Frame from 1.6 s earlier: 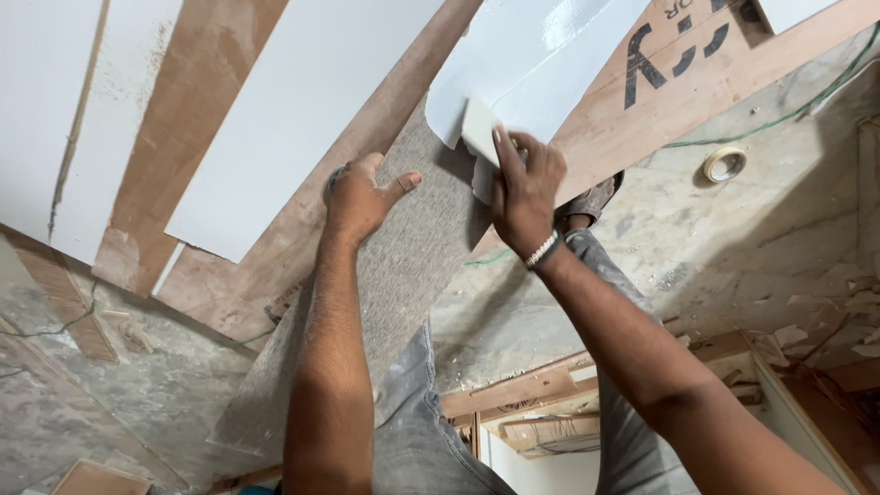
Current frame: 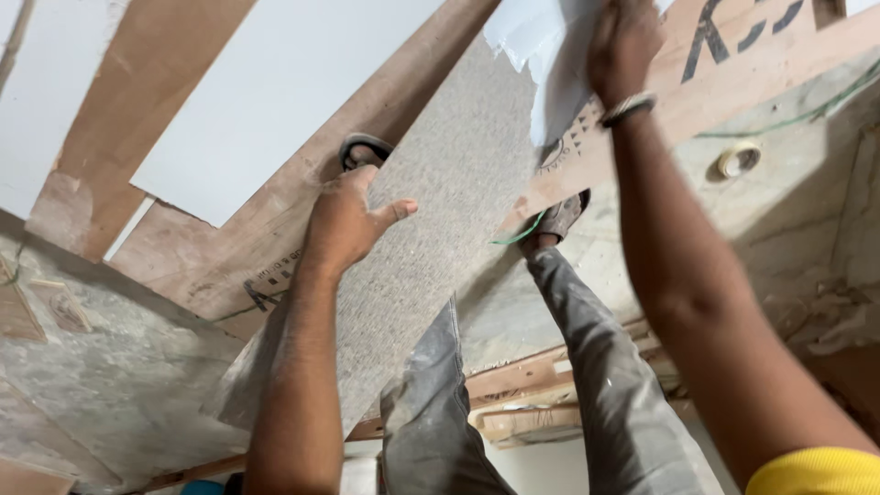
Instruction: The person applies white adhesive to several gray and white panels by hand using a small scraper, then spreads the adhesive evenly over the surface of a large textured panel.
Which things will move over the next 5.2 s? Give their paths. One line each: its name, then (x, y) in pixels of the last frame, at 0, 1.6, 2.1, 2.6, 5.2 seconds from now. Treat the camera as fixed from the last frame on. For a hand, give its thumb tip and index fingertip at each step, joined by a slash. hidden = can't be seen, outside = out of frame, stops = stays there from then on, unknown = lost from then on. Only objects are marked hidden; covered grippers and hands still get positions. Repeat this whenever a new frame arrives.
long gray textured laminate panel: (440, 206) (440, 169) (472, 124) (420, 193) (436, 199)
left hand: (416, 209)/(381, 180) (370, 242)/(341, 219) (383, 235)/(356, 210) (386, 236)/(365, 215) (371, 238)/(353, 218)

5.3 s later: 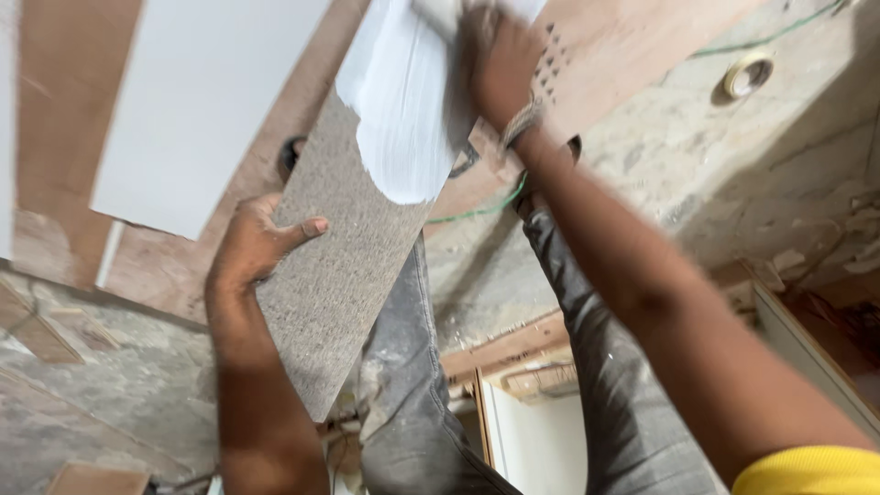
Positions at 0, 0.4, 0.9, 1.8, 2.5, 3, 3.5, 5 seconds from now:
long gray textured laminate panel: (378, 172) (421, 11) outside stops
small white scraper: hidden (518, 172) outside hidden hidden hidden hidden hidden
left hand: (325, 226)/(307, 204) (291, 202)/(238, 177) (576, 234)/(555, 206) outside unknown

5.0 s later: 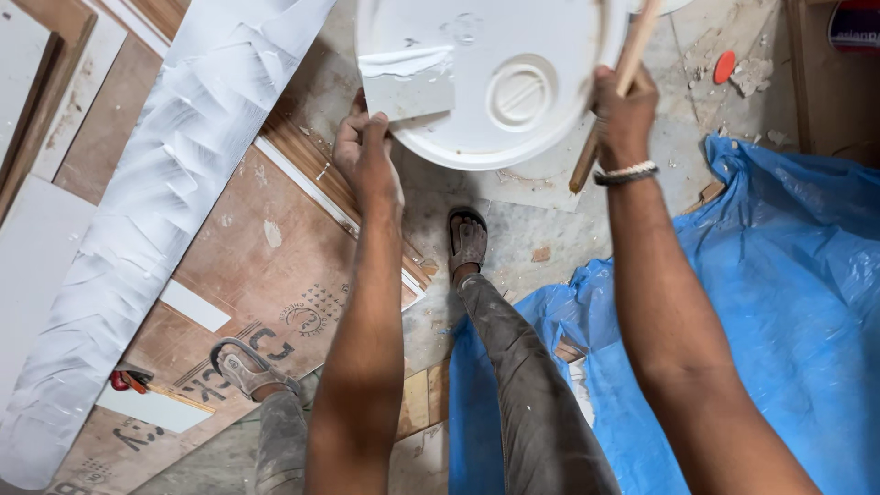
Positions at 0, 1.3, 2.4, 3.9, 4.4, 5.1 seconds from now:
small white scraper: (407, 83) (400, 274) (383, 309) (349, 334) (310, 342) outside
wooden stirring stick: (619, 83) (568, 107) (487, 130) (494, 194) (468, 165) outside
large white bucket lid: (491, 69) (622, 10) stops
left hand: (385, 112)/(387, 113) (376, 302)/(374, 306) (359, 336)/(356, 337) (326, 363)/(323, 366) (289, 373)/(293, 375) outside
right hand: (601, 52)/(603, 51) (645, 187)/(661, 157) (526, 191)/(518, 180) (537, 232)/(503, 231) (518, 240)/(490, 233) (52, 418)/(34, 422)

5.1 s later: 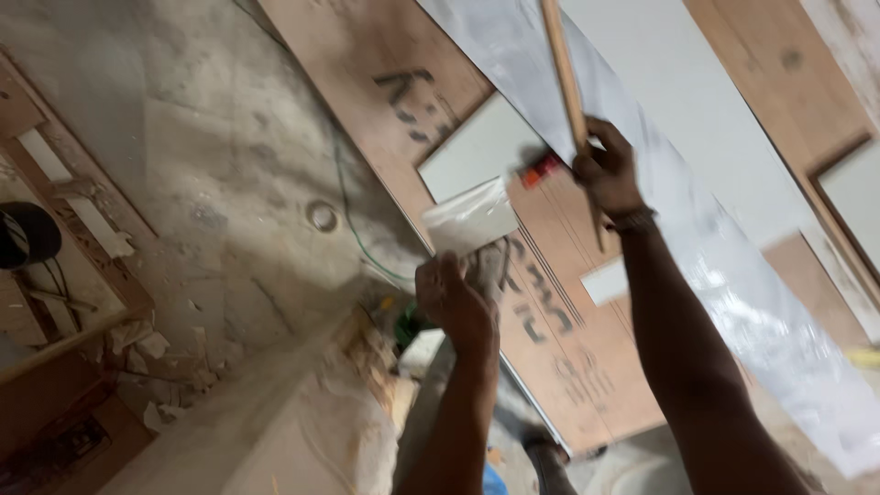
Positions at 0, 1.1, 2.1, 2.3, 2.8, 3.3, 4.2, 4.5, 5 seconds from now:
small white scraper: (470, 219) (419, 199) (599, 376) (608, 415) (652, 483) (628, 483) (624, 467) stops
wooden stirring stick: (567, 83) (452, 62) (825, 487) outside outside outside outside outside outside
left hand: (443, 261)/(446, 258) (400, 237)/(406, 237) (570, 384)/(565, 381) (587, 418)/(581, 417) (638, 483)/(634, 484) (619, 481)/(614, 480) (613, 467)/(611, 466) stops
right hand: (578, 154)/(576, 124) (468, 84)/(467, 109) outside outside outside outside outside outside outside

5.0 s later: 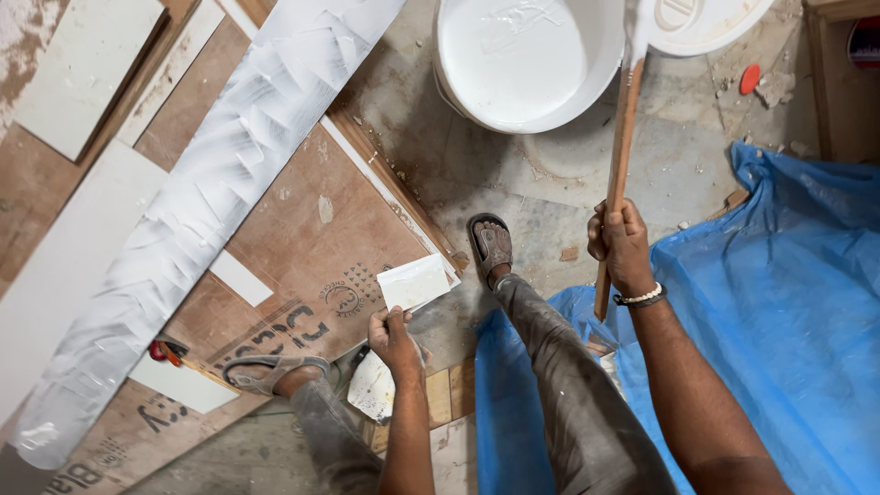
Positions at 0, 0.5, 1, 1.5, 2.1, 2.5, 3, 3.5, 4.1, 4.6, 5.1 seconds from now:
small white scraper: (413, 283) (308, 331) (156, 436) (162, 454) (179, 468) (167, 475) (206, 446) (245, 379) (325, 341) (309, 328) (67, 393)
wooden stirring stick: (624, 131) (354, 187) (81, 397) (141, 367) (157, 376) (157, 379) (146, 411) (430, 125) (514, 79) (498, 88) (498, 88)
left hand: (396, 311)/(397, 312) (306, 363)/(308, 363) (185, 459)/(189, 453) (181, 474)/(182, 473) (197, 493)/(196, 489) outside (220, 477)/(227, 471) (248, 411)/(251, 408) (315, 379)/(317, 377) (318, 368)/(316, 365) (116, 414)/(129, 400)
right hand: (619, 208)/(597, 210) (458, 253)/(451, 275) (100, 385)/(122, 387) (166, 359)/(156, 352) (170, 371)/(184, 366) (165, 369)/(184, 371) (181, 382)/(204, 385) (502, 224)/(500, 235) (507, 156)/(517, 164) (428, 258)/(426, 247) (86, 406)/(92, 411)

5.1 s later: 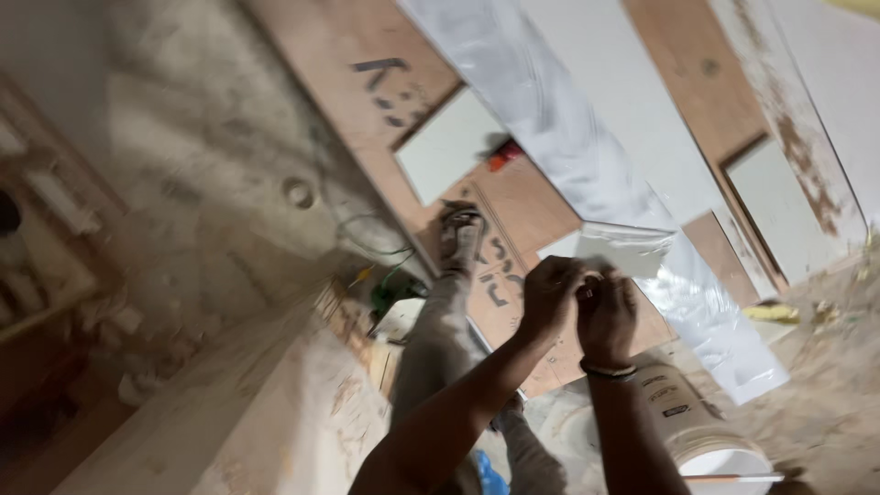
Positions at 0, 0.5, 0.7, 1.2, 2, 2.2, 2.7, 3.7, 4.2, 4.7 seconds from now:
long gray textured laminate panel: (584, 172) (584, 172) (584, 172) (584, 172) (584, 172) (584, 172) (584, 172) outside outside outside
small white scraper: (623, 250) (650, 26) outside outside outside outside (225, 3) (284, 25) (420, 42) outside
left hand: (579, 271)/(578, 270) (241, 209)/(255, 205) (158, 142)/(183, 143) outside outside outside outside outside outside outside
right hand: (614, 275)/(603, 272) (666, 63)/(649, 70) outside outside outside outside (216, 23)/(207, 26) (275, 29)/(284, 31) (421, 48)/(429, 47) outside

